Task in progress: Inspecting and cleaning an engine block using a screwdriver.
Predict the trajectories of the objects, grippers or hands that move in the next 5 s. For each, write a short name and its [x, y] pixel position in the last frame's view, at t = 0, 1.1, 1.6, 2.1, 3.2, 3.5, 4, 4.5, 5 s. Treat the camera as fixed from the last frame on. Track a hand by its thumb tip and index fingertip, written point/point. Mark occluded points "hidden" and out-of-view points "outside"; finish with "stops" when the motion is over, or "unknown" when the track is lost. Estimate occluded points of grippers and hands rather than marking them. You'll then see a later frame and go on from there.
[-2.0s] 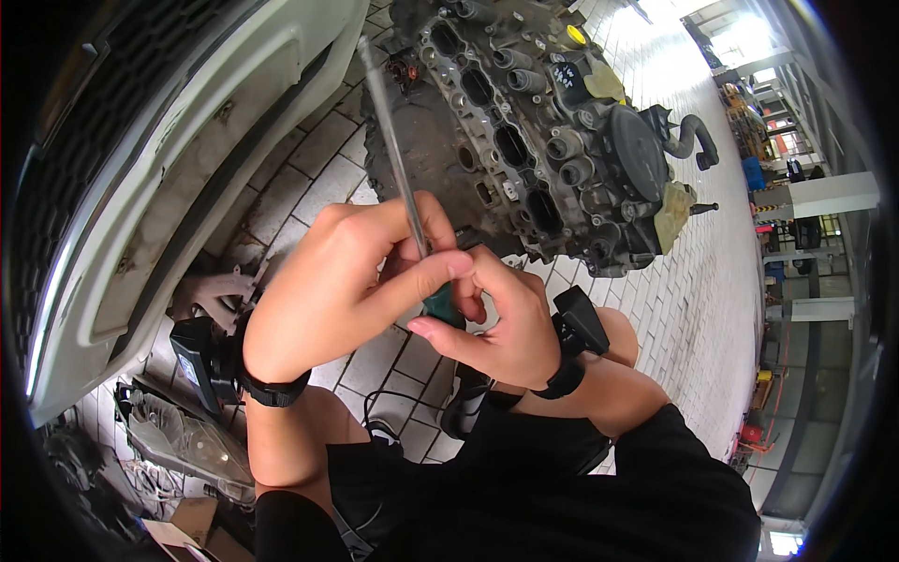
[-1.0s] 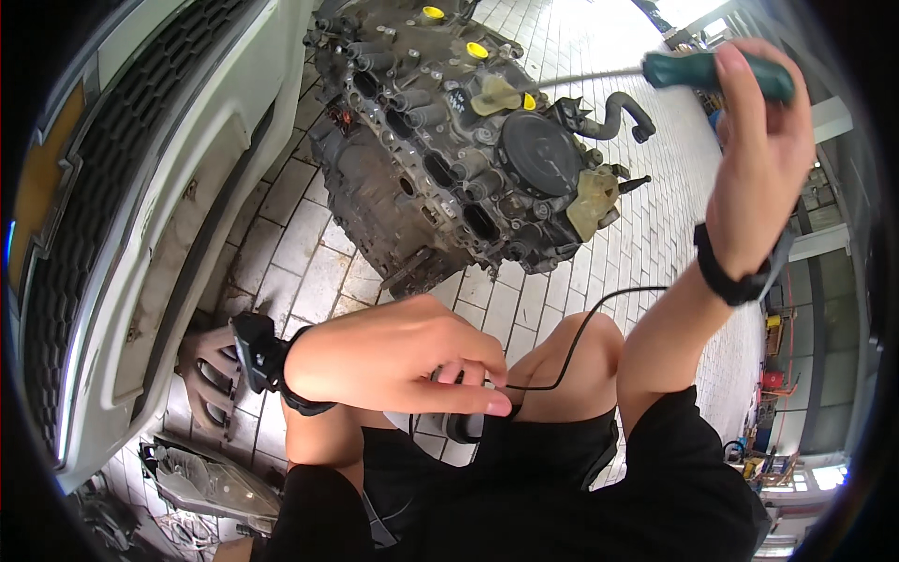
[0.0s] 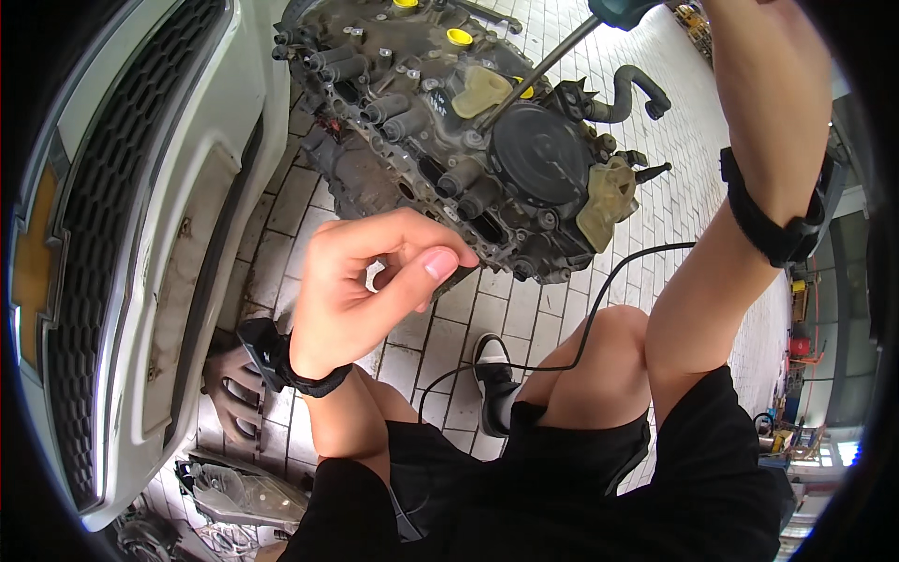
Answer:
green-handled flathead screwdriver: [594, 21] [556, 19] [544, 13] [531, 19] [575, 55] [601, 46] [596, 49] [553, 22] [613, 36]
left hand: [443, 257]/[453, 259] outside outside outside outside outside outside outside outside

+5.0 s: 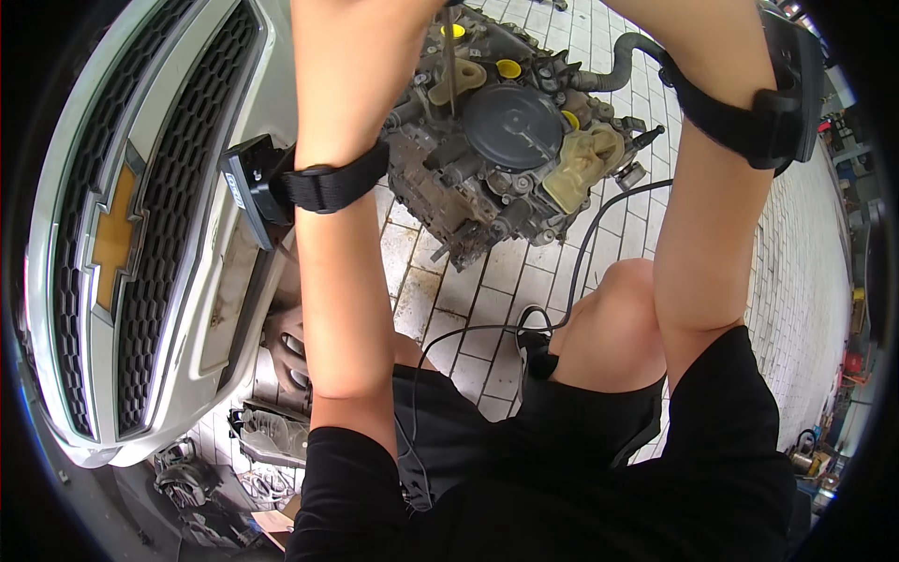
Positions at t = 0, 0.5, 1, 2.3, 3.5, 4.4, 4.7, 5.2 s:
green-handled flathead screwdriver: [448, 28] [433, 53] [420, 42] [602, 55] [427, 317] [398, 277] [392, 286] [388, 267]
left hand: outside outside outside [227, 197]/[256, 182] [458, 363]/[438, 316] [415, 387]/[384, 330] [389, 397]/[355, 337] [313, 379]/[277, 313]
right hand: outside outside outside [715, 32]/outside [380, 393]/[328, 400] [288, 378]/[281, 357] [299, 329]/[286, 326] [340, 324]/[335, 258]

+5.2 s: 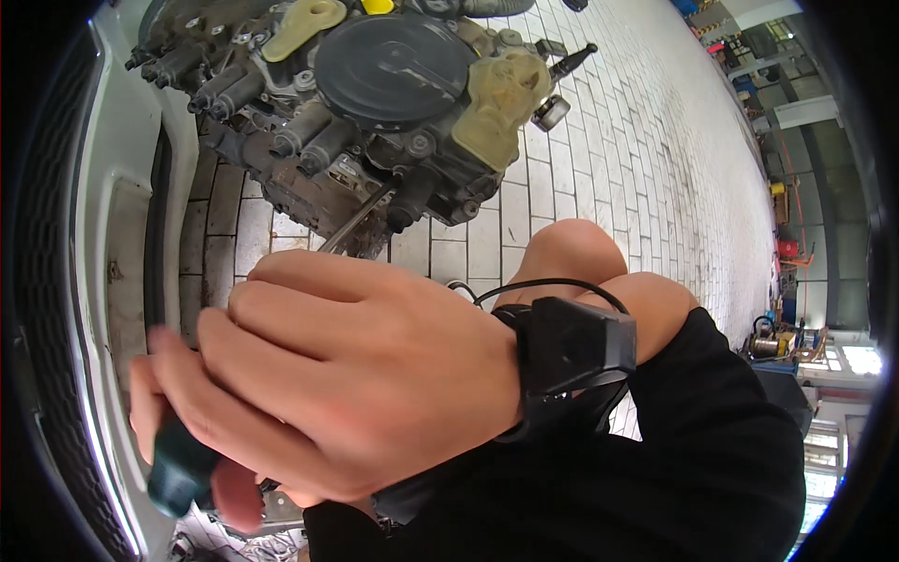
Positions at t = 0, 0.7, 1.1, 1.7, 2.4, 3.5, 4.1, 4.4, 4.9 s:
green-handled flathead screwdriver: [267, 316] [268, 323] [243, 364] [246, 375] [247, 380] [242, 368] [226, 346] [227, 334] [227, 354]
left hand: [240, 496]/[162, 423] [209, 508]/[138, 434] [201, 511]/[133, 464] [221, 487]/[151, 431] [202, 527]/[152, 450] [223, 523]/[151, 476] [211, 511]/[144, 469] [197, 490]/[131, 451] [192, 495]/[142, 454]
right hand: [232, 431]/[177, 347] [251, 450]/[232, 402] [270, 402]/[235, 354] [264, 402]/[223, 371] [264, 408]/[224, 378] [271, 393]/[250, 366] [259, 389]/[227, 376] [258, 379]/[231, 358] [259, 385]/[230, 374]

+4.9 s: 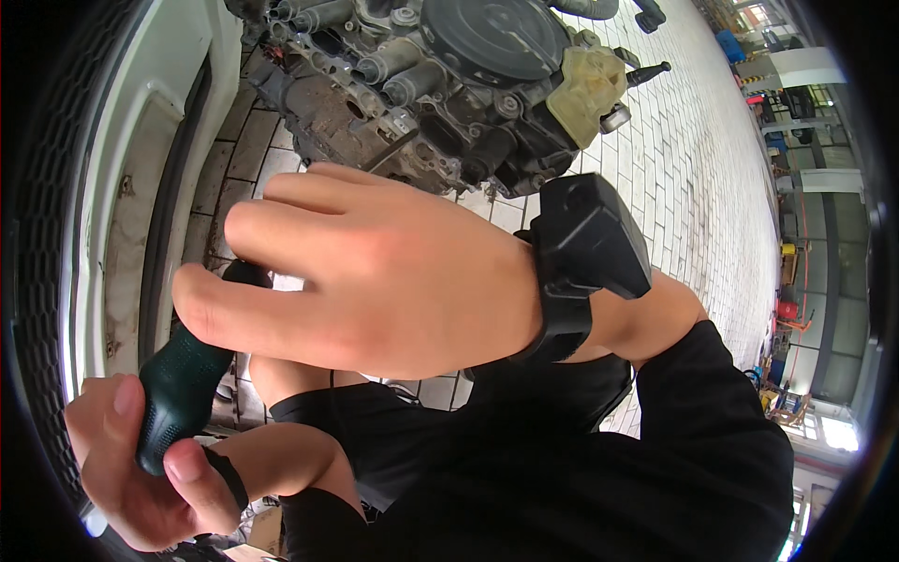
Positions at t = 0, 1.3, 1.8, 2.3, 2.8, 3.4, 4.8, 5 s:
green-handled flathead screwdriver: [250, 273] [235, 237] [217, 251] [237, 267] [235, 269] [235, 274] [216, 249] [229, 249]
left hand: [166, 435]/[115, 374] [122, 356]/[128, 315] [122, 397]/[82, 339] [161, 408]/[109, 331] [148, 392]/[107, 325] [173, 396]/[123, 335] [197, 339]/[144, 322] [208, 352]/[168, 331]
right hand: [278, 317]/[249, 296] [254, 296]/[239, 253] [265, 288]/[243, 240] [259, 295]/[234, 259] [240, 301]/[214, 278] [241, 303]/[201, 282] [341, 220]/[229, 187] [356, 222]/[244, 181]

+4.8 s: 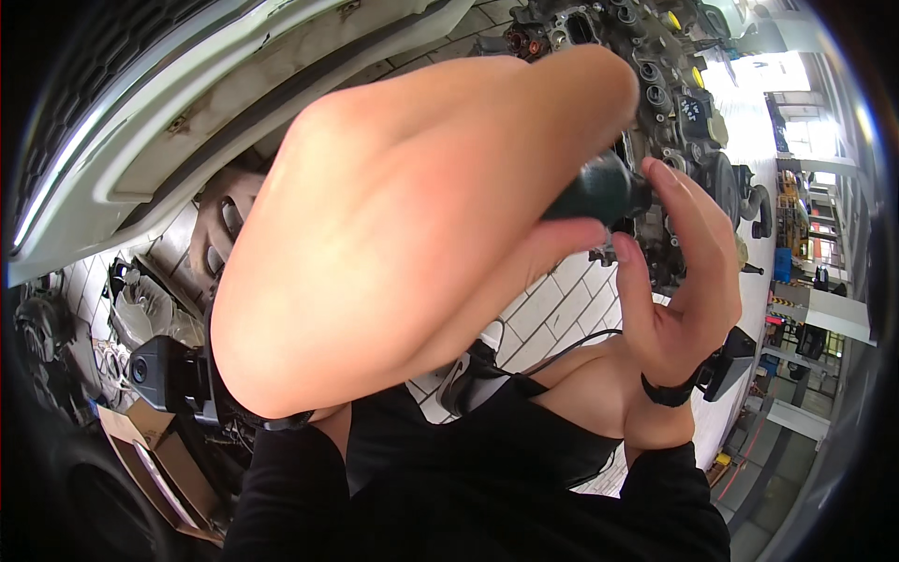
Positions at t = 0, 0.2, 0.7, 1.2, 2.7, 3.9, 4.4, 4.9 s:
green-handled flathead screwdriver: [635, 192] [639, 202] [623, 183] [552, 157] [570, 165] [432, 191] [461, 215] [455, 238]
left hand: [596, 227]/[560, 160] [614, 248]/[547, 187] [480, 204]/[540, 111] [517, 77]/[463, 67] [553, 131]/[505, 108] [409, 172]/[393, 172] [437, 200]/[429, 195] [418, 238]/[420, 240]
right hand: [629, 235]/[659, 174] [634, 243]/[663, 180] [795, 277]/[818, 233] [810, 307]/[821, 274] [793, 287]/[801, 257] [660, 302]/[656, 258] [493, 384]/[484, 365] [495, 369]/[480, 358]

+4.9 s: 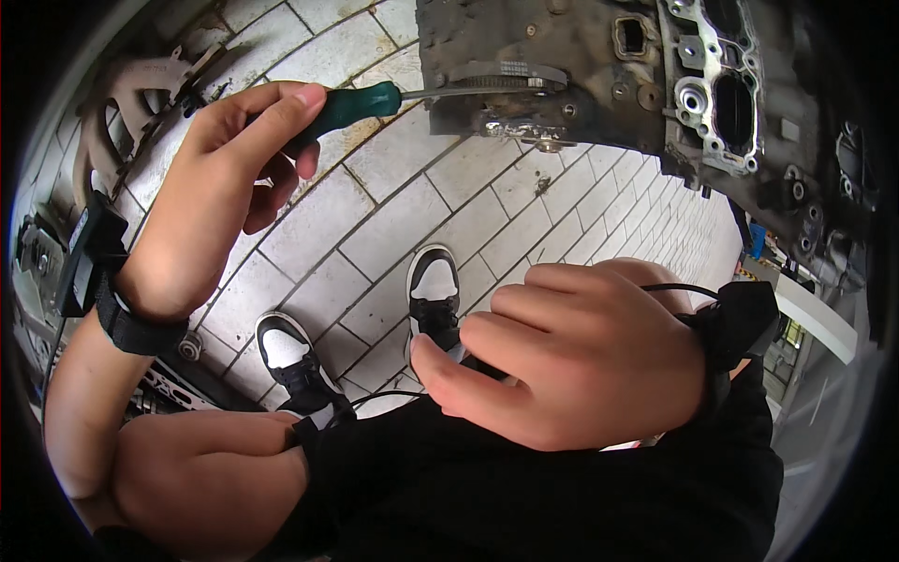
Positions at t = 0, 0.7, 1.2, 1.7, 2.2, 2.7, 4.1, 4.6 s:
green-handled flathead screwdriver: [400, 97] [383, 98] outside [544, 102] [473, 30] [520, 10] [514, 22] [476, 10]
left hand: [314, 90]/[331, 107] [289, 53]/[308, 81] unknown
right hand: [475, 368]/[446, 352] [460, 393]/[466, 373] [402, 426]/[409, 412] [508, 334]/[541, 327] [475, 128]/[547, 66] [527, 76]/[596, 56] [639, 70]/[664, 72] [589, 36]/[623, 26]

